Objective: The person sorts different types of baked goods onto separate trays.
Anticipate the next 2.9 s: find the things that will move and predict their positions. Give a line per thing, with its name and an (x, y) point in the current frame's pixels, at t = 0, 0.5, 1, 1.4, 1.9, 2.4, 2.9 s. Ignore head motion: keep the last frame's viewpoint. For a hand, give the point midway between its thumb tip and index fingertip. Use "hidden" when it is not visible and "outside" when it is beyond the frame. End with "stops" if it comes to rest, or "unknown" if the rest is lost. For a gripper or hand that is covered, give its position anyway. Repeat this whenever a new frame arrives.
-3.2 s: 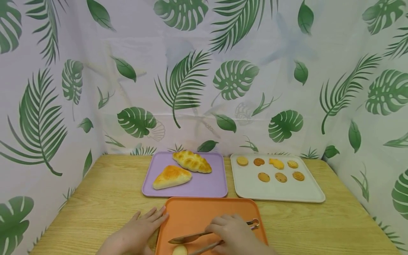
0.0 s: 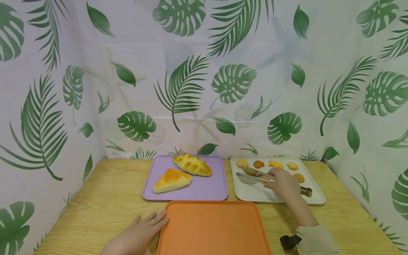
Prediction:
metal tongs: (269, 180) (282, 182) (300, 194) (312, 206) (315, 217) (313, 220) hidden
right hand: (267, 176) (277, 178) (294, 189) (305, 200) (306, 209) (304, 214) unknown

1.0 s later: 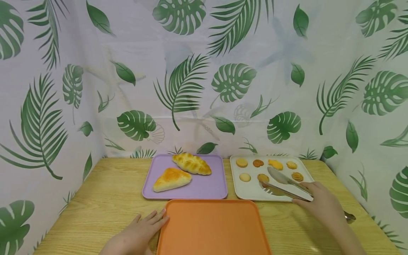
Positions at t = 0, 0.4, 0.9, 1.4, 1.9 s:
metal tongs: (300, 193) (311, 205) (313, 216) (312, 218) hidden
right hand: (294, 188) (304, 199) (305, 208) (303, 212) unknown

